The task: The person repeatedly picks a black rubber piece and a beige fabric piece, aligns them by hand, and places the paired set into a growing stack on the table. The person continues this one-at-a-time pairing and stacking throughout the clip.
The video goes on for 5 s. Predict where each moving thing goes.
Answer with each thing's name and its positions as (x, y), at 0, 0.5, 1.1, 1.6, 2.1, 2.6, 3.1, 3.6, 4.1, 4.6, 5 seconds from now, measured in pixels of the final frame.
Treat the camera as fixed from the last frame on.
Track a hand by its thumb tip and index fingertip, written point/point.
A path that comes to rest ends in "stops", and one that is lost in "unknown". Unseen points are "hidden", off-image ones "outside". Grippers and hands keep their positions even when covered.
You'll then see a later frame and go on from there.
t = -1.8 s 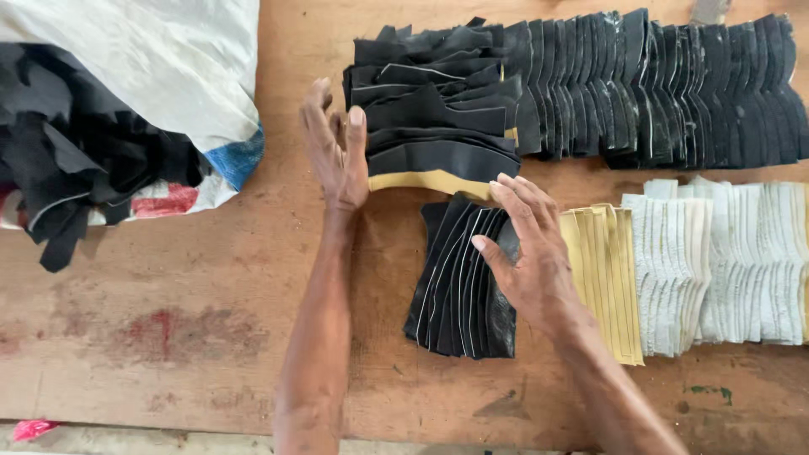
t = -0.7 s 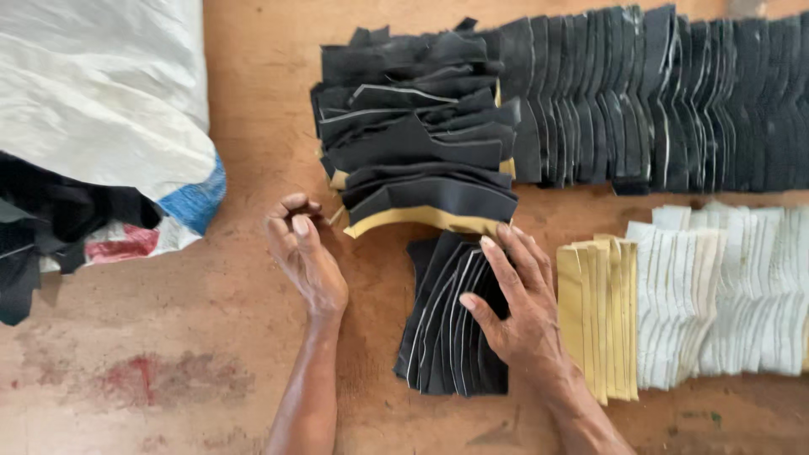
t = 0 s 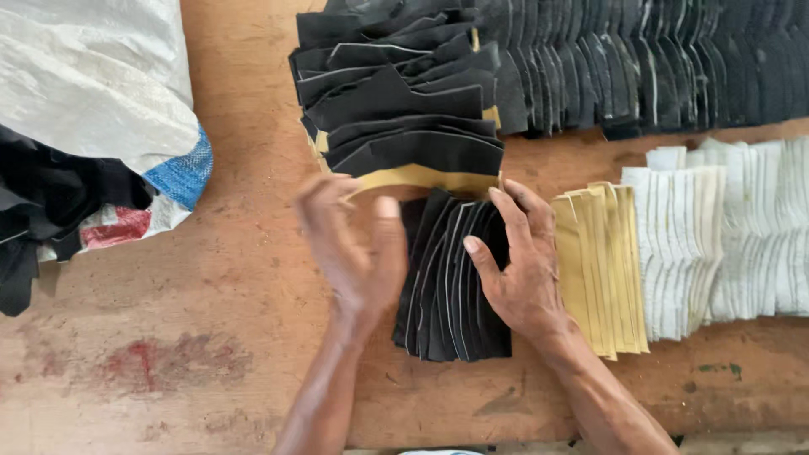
stack of beige fabric strips: (603, 268) (603, 268) (597, 266) (598, 285) (527, 366) (496, 422) stops
stack of black rubber pieces: (451, 278) (462, 305) (471, 314) (478, 320) (392, 364) (356, 387) stops
beige fabric strip: hidden hidden (571, 292) (570, 288) (497, 334) (484, 340) (484, 340) (484, 340) (484, 340) (491, 318) (491, 331)
black rubber piece: hidden hidden (507, 341) (519, 339) (418, 387) (387, 420) stops
left hand: (388, 205)/(354, 183) (467, 283)/(417, 224) (480, 300)/(434, 235) (480, 298)/(442, 236) (408, 336)/(366, 268) (408, 321)/(386, 264) (402, 301)/(414, 285) (397, 307)/(412, 283) (432, 336)/(411, 282) (462, 255)/(471, 250) (467, 316)/(478, 306)
right hand: (471, 240)/(496, 192) (472, 254)/(489, 214) (562, 293)/(631, 237) (573, 288)/(629, 239) (506, 324)/(550, 278) (532, 317)/(565, 262) (474, 285)/(478, 251) (471, 286)/(486, 257) (473, 290)/(483, 239) (506, 269)/(526, 221) (504, 272)/(507, 232)

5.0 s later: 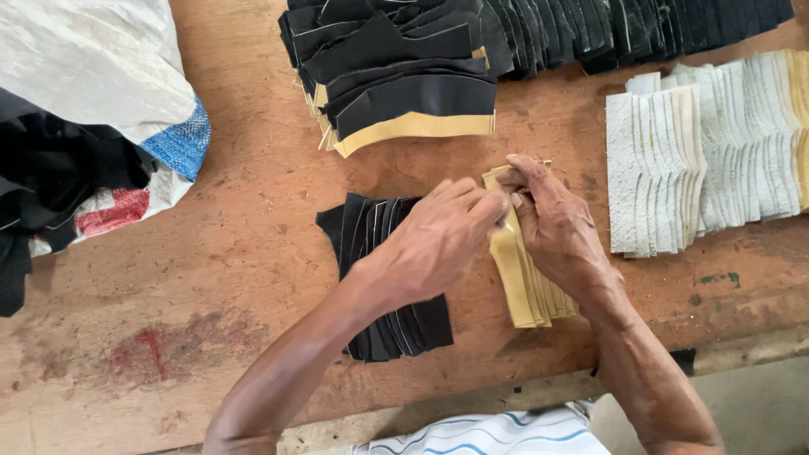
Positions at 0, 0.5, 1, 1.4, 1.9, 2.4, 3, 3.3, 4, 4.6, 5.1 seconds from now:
beige fabric strip: (508, 250) (521, 294) (514, 234) (476, 283) (599, 307) (505, 236) (505, 227) (492, 215) (483, 202) stops
black rubber piece: (432, 313) (432, 313) (427, 291) (421, 285) (501, 340) (460, 251) (435, 260) (436, 225) (438, 229) (432, 222) (435, 222)
left hand: (485, 234)/(495, 220) (508, 200)/(512, 197) (422, 237)/(434, 224) (425, 223)/(410, 218) (428, 260)/(434, 236) (460, 272)/(456, 231) (438, 238)/(437, 210) (442, 228)/(438, 191) (444, 219)/(440, 181) (442, 221)/(439, 190) (444, 221)/(440, 188)
right hand: (513, 194)/(512, 154) (510, 213)/(500, 188) (504, 213)/(487, 201) (464, 275)/(451, 264) (585, 335)/(569, 326) (505, 233)/(494, 219) (512, 220)/(503, 199) (496, 220)/(492, 197) (484, 207)/(483, 186) (481, 212)/(481, 189) (477, 213)/(478, 188)

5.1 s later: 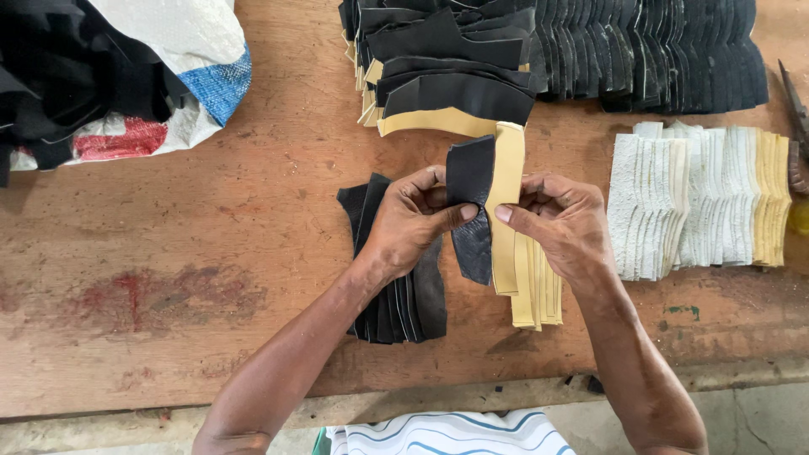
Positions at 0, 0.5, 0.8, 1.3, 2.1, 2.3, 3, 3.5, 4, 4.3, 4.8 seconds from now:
beige fabric strip: (504, 209) (499, 217) (500, 216) (496, 212) (492, 212) (488, 209) (487, 211) (487, 212) (481, 219) (478, 217) (483, 223)
black rubber piece: (470, 210) (469, 217) (469, 215) (464, 212) (460, 212) (455, 209) (452, 212) (451, 212) (451, 219) (445, 219) (451, 229)
left hand: (472, 213)/(473, 183) (478, 218)/(476, 186) (478, 221)/(479, 183) (474, 215)/(476, 182) (472, 208)/(469, 177) (471, 202)/(465, 174) (464, 202)/(461, 167) (463, 200)/(460, 169) (465, 204)/(463, 169) (456, 196)/(454, 162) (464, 207)/(460, 172)
right hand: (501, 213)/(505, 191) (495, 216)/(498, 198) (496, 217)/(494, 201) (495, 212)/(493, 198) (495, 207)/(491, 193) (491, 199)/(485, 189) (489, 199)/(486, 188) (490, 200)/(488, 188) (489, 194)/(488, 186) (485, 187)/(485, 172) (483, 192)/(483, 184)

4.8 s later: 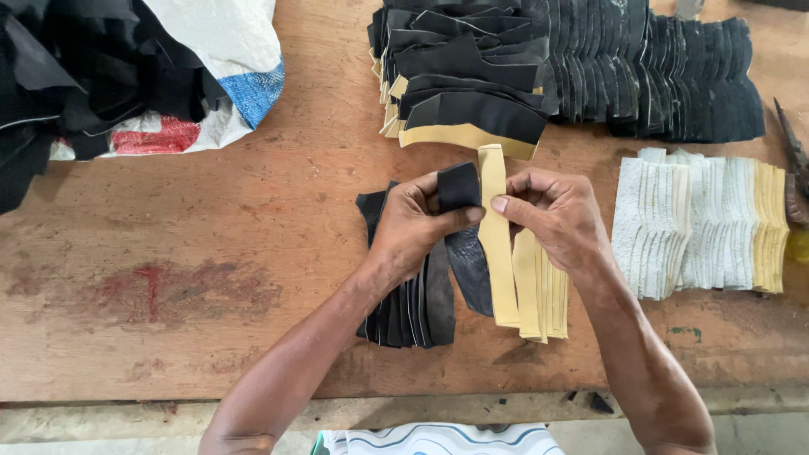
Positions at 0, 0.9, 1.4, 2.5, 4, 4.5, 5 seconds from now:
beige fabric strip: (496, 233) (497, 246) (497, 255) (498, 254) (495, 257) (493, 254) (492, 261)
black rubber piece: (465, 236) (464, 247) (465, 255) (468, 254) (464, 259) (462, 250) (461, 257)
left hand: (479, 215)/(476, 183) (474, 220)/(477, 188) (473, 217)/(476, 192) (476, 220)/(477, 192) (472, 213)/(473, 184) (471, 212)/(473, 184) (466, 201)/(473, 184)
right hand: (497, 203)/(497, 196) (499, 216)/(496, 209) (499, 219)/(496, 202) (500, 216)/(497, 200) (495, 215)/(494, 198) (488, 217)/(494, 201) (496, 213)/(500, 203)

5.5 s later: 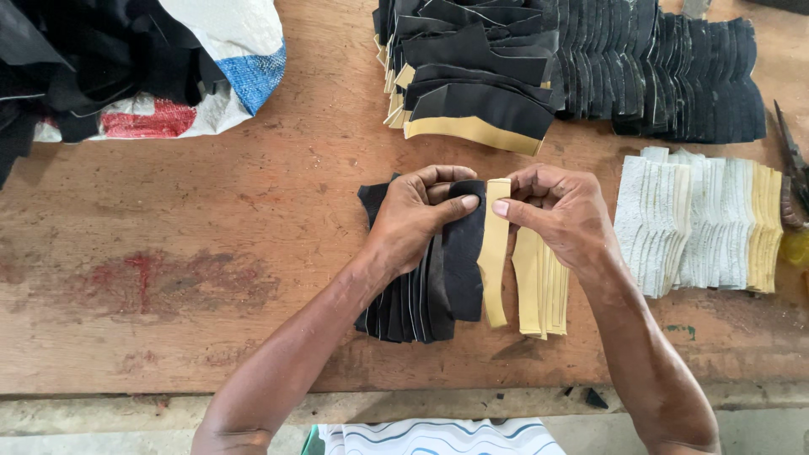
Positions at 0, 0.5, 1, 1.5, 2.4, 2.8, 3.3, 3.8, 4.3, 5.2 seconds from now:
beige fabric strip: (494, 254) (494, 257) (494, 260) (499, 264) (494, 265) (499, 269) (496, 266) (460, 226) (538, 196) (477, 234)
black rubber piece: (464, 252) (464, 255) (463, 258) (469, 261) (464, 265) (468, 267) (465, 265) (441, 237) (562, 223) (510, 248)
left hand: (473, 203)/(474, 180) (477, 208)/(478, 181) (477, 209)/(477, 185) (480, 210)/(485, 198) (480, 210)/(487, 202) (479, 213)/(483, 203) (487, 226)/(482, 218) (437, 165)/(424, 174) (479, 234)/(493, 189) (488, 221)/(493, 203)
right hand: (499, 206)/(501, 189) (498, 203)/(502, 188) (496, 205)/(498, 191) (500, 210)/(504, 197) (497, 206)/(496, 197) (496, 204)/(496, 196) (505, 206)/(500, 193) (526, 334)/(508, 198) (556, 214)/(557, 197) (512, 226)/(521, 209)

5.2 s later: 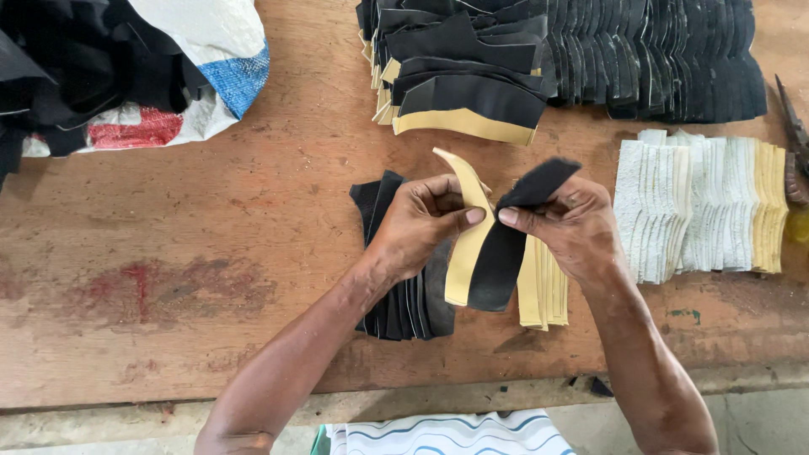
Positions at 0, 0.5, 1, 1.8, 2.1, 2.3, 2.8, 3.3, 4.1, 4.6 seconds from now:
black rubber piece: (506, 240) (501, 224) (499, 229) (494, 236) (500, 232) (499, 233) (497, 234) (494, 234) (498, 233) (492, 238)
left hand: (482, 214)/(486, 196) (480, 224)/(479, 191) (477, 215)/(477, 185) (479, 222)/(482, 197) (471, 206)/(477, 195) (470, 204)/(476, 193) (472, 208)/(472, 193) (472, 208)/(471, 194) (472, 208)/(472, 195) (475, 198)/(478, 195)
right hand: (507, 217)/(516, 200) (506, 220)/(499, 189) (500, 222)/(491, 194) (491, 228)/(487, 206) (494, 216)/(488, 199) (496, 216)/(488, 195) (498, 206)/(486, 203) (495, 213)/(488, 204) (493, 207)/(484, 198) (487, 216)/(480, 200)

